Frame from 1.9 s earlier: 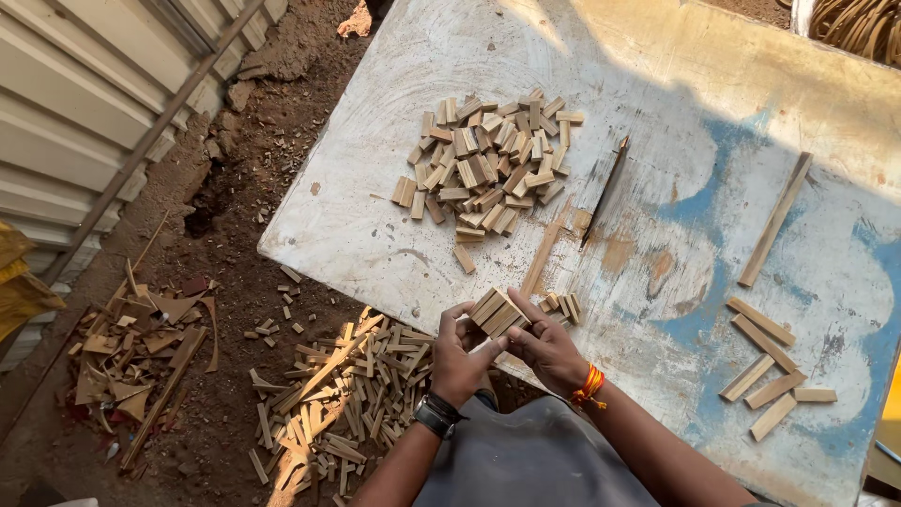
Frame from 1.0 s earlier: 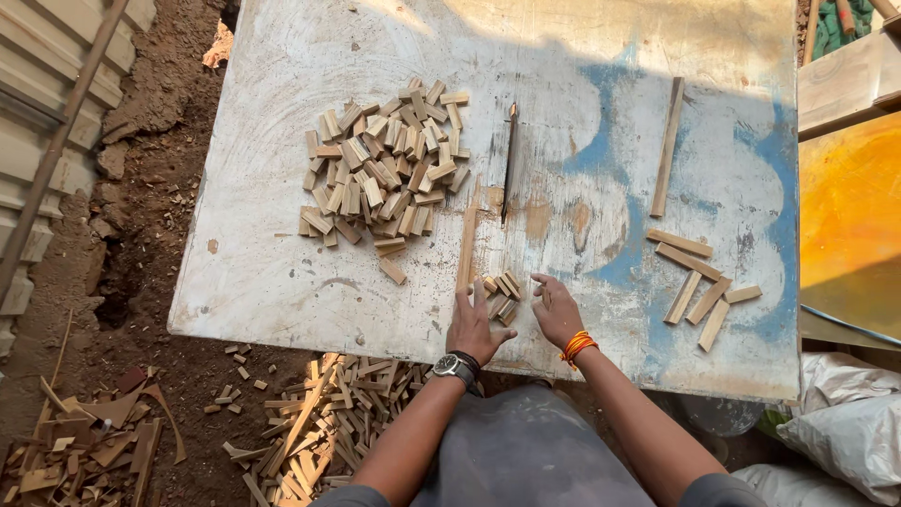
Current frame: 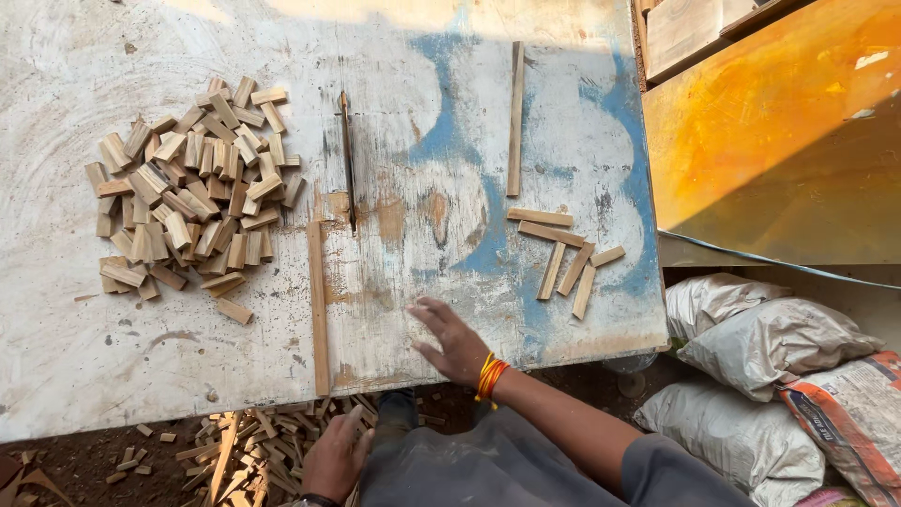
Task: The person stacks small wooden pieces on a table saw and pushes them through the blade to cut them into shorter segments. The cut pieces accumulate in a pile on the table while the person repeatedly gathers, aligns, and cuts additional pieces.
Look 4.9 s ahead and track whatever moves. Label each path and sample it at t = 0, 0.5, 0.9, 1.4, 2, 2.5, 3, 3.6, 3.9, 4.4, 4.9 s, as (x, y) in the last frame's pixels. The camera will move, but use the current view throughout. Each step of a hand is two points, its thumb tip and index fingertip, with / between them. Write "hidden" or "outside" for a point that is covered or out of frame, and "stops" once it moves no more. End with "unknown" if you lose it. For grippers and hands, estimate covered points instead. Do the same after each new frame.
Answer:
stack of short wooden strips: (550, 232) (581, 238) (578, 232) (585, 241) (618, 310) (590, 340) (606, 361) (601, 357) (601, 366) (613, 346) (606, 358)
short pale wooden strip: (583, 292) (604, 287) (658, 299) (653, 290) hidden hidden hidden hidden hidden hidden hidden
short wooden strip: (550, 270) (550, 270) (550, 270) (550, 270) (550, 270) (550, 270) (566, 295) (534, 321) (523, 315) hidden hidden
short brown wooden strip: (574, 269) (574, 269) (574, 269) (574, 269) (574, 269) (574, 269) (574, 269) (574, 269) (574, 269) (574, 269) (573, 294)
left hand: (368, 434)/(356, 408) (590, 220)/(606, 209) (589, 243)/(610, 222) (623, 251)/(624, 233) (671, 334)/(660, 310) (648, 379)/(632, 348) (629, 328)/(619, 318) (623, 344)/(578, 306) (613, 331)/(599, 305) (645, 343)/(635, 345) (637, 310)/(631, 307)
right hand: (415, 345)/(410, 306) (627, 288)/(651, 260) (698, 281)/(701, 262) (706, 268)/(695, 254) (684, 306)/(661, 288) (634, 358)/(633, 317) (666, 365)/(648, 343) (663, 363)/(654, 344) (664, 369)/(655, 351) (672, 364)/(668, 349) (671, 359)/(667, 342)

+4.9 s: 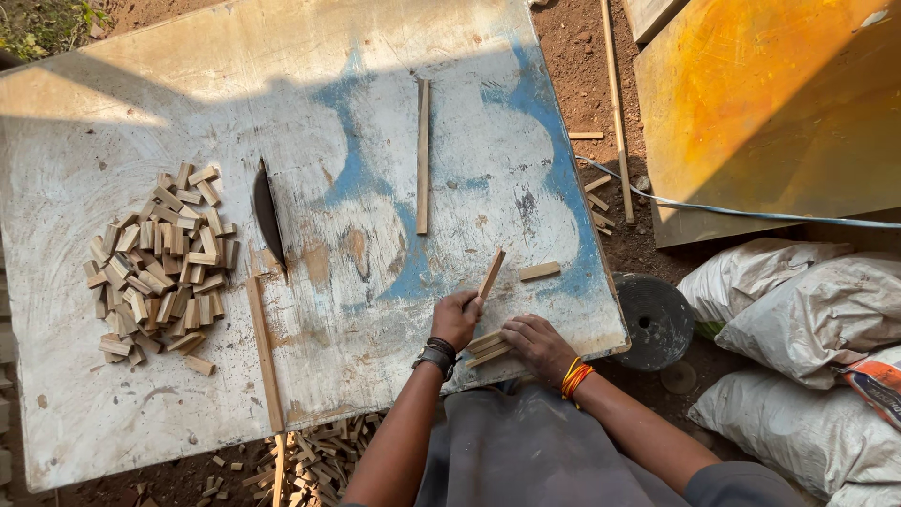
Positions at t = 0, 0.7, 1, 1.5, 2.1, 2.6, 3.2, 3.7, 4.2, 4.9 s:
stack of short wooden strips: (487, 348) (498, 340) (480, 330) (473, 333) (475, 327) (372, 329) (127, 343) (142, 349) (151, 355) (144, 353)
left hand: (481, 294)/(480, 291) (518, 277)/(520, 269) (461, 317)/(465, 310) (482, 359)/(431, 318) (492, 347)/(449, 302) (389, 348)/(342, 321) (134, 401)/(107, 384) (159, 371)/(136, 334) (165, 373)/(156, 339) (161, 367)/(154, 336)
right hand: (507, 347)/(495, 328) (498, 342)/(491, 323) (497, 343)/(490, 323) (486, 345)/(472, 314) (480, 341)/(461, 309) (390, 340)/(361, 315) (143, 357)/(108, 339) (137, 366)/(101, 346) (146, 369)/(117, 347) (134, 367)/(108, 336)

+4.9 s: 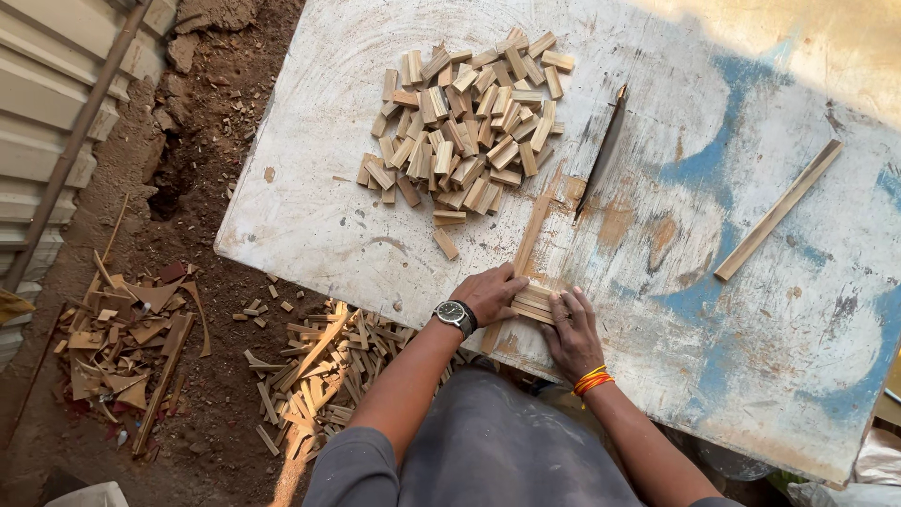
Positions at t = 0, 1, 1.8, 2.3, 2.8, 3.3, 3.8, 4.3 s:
stack of short wooden strips: (534, 303) (547, 313) (545, 311) (549, 316) (582, 238) (606, 192) (618, 173) (625, 166)
left hand: (516, 315)/(528, 281) (516, 321)/(526, 286) (515, 321)/(526, 288) (516, 322)/(526, 289) (550, 249)/(560, 214) (576, 206)/(583, 171) (585, 185)/(596, 151) (597, 178)/(604, 146)
right hand: (534, 318)/(544, 279) (562, 335)/(566, 314) (560, 328)/(551, 309) (568, 336)/(573, 301) (601, 256)/(606, 223) (622, 210)/(630, 178) (636, 191)/(644, 162) (642, 184)/(650, 159)

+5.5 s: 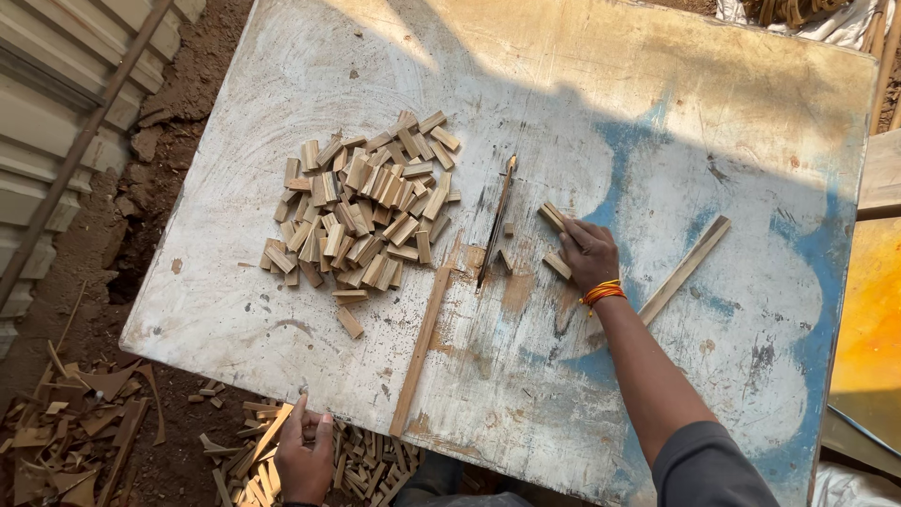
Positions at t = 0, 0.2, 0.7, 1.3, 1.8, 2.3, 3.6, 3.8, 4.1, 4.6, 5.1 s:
stack of short wooden strips: (556, 220) (519, 277) (568, 414) (547, 465) (395, 493) (389, 428) (417, 312) (429, 285) (439, 273) (441, 262) (352, 198)
long wooden strip: (683, 272) (683, 272) (683, 272) (683, 272) (683, 272) (683, 272) (683, 272) (683, 272) (683, 272) (683, 272) (650, 310)
small wooden offcuts: (556, 263) (511, 286) (524, 440) (524, 440) hidden hidden hidden hidden hidden hidden hidden
left hand: (327, 417)/(300, 394) (343, 427)/(321, 402) (477, 421)/(482, 381) outside outside/(372, 466) (377, 422)/(387, 407) (393, 303)/(403, 303) (407, 277)/(413, 279) (415, 262)/(419, 266) (418, 247)/(424, 249) (369, 208)/(343, 184)
right hand: (560, 230)/(561, 212) (532, 287)/(527, 268) (574, 434)/(582, 413) (558, 477)/(565, 458) (408, 502)/(417, 466) (393, 437)/(390, 416) (433, 378)/(455, 352) (502, 428)/(520, 412) (555, 448)/(574, 435) (546, 390)/(566, 374) (581, 359)/(599, 351)

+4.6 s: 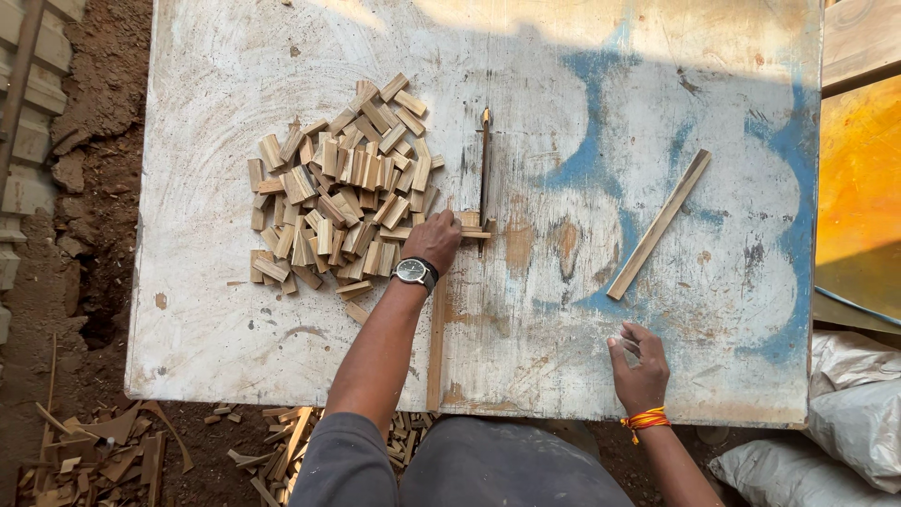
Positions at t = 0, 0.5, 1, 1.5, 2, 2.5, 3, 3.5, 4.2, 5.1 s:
stack of short wooden strips: (474, 232) (383, 189) hidden hidden hidden hidden hidden hidden hidden hidden
long wooden strip: (659, 224) (656, 233) (584, 344) (525, 329) (535, 290) (534, 243) (550, 223) (517, 280) (521, 238) (503, 270)
left hand: (449, 223)/(454, 224) (402, 195)/(370, 177) (535, 448)/(533, 412) (472, 385)/(470, 374) (468, 315)/(467, 307) (468, 238)/(469, 232) (456, 206)/(454, 199) (460, 302)/(461, 277) (463, 234)/(464, 229) (470, 283)/(471, 260)
right hand: (606, 329)/(621, 310) (628, 294)/(643, 283) (549, 417)/(543, 405) (587, 376)/(589, 346) (570, 321)/(571, 304) (566, 243)/(563, 230) (564, 223)/(562, 210) (535, 293)/(532, 277) (569, 236)/(568, 220) (543, 276)/(543, 263)

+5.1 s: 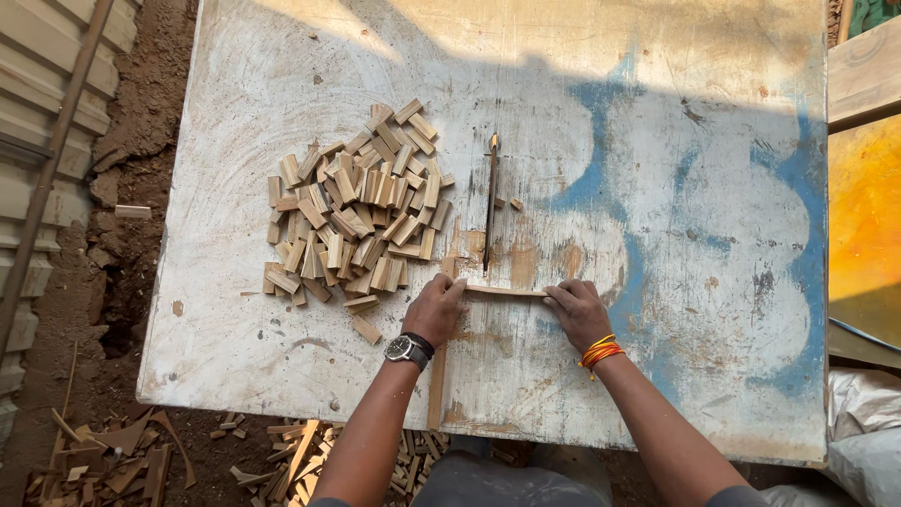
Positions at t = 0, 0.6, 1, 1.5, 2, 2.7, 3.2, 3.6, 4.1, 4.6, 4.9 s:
long wooden strip: (507, 292) (507, 245) (538, 257) (493, 281) (493, 244) (492, 294) (484, 249) (504, 230) (579, 240) (589, 283) (653, 498)
left hand: (468, 298)/(469, 275) (457, 233)/(462, 231) (402, 215)/(378, 204) (457, 275)/(461, 264) (462, 238)/(462, 233) (472, 290)/(463, 266) (462, 246)/(463, 240) (465, 226)/(466, 221) (342, 297)/(311, 279) (480, 481)/(454, 484) outside
right hand: (540, 293)/(540, 280) (544, 241)/(542, 229) (556, 260)/(556, 250) (518, 280)/(519, 267) (518, 240)/(517, 229) (504, 293)/(508, 276) (499, 245)/(517, 226) (500, 226)/(522, 207) (581, 238)/(585, 227) (585, 280)/(580, 272) (651, 503)/(638, 488)

